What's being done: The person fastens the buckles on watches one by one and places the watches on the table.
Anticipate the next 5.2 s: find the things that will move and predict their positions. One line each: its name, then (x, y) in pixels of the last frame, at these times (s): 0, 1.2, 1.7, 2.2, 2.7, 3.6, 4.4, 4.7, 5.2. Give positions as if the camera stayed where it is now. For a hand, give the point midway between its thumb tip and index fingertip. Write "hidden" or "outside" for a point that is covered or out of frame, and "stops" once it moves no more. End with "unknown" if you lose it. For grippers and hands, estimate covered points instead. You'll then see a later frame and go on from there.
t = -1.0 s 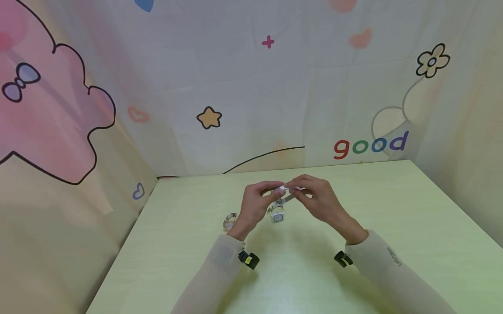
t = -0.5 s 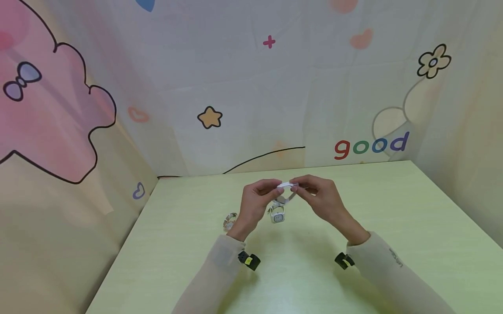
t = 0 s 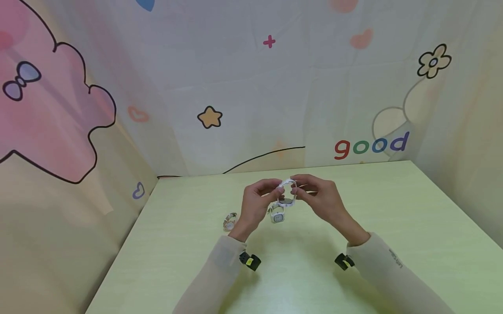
white square-faced watch: (287, 193) (296, 191) (310, 189) (323, 191) (329, 195) (332, 205) (331, 209) stops
left hand: (284, 184) (288, 183) (301, 181) (314, 183) (319, 187) (322, 196) (323, 201) stops
right hand: (292, 183) (299, 182) (313, 177) (325, 179) (331, 183) (333, 192) (332, 197) stops

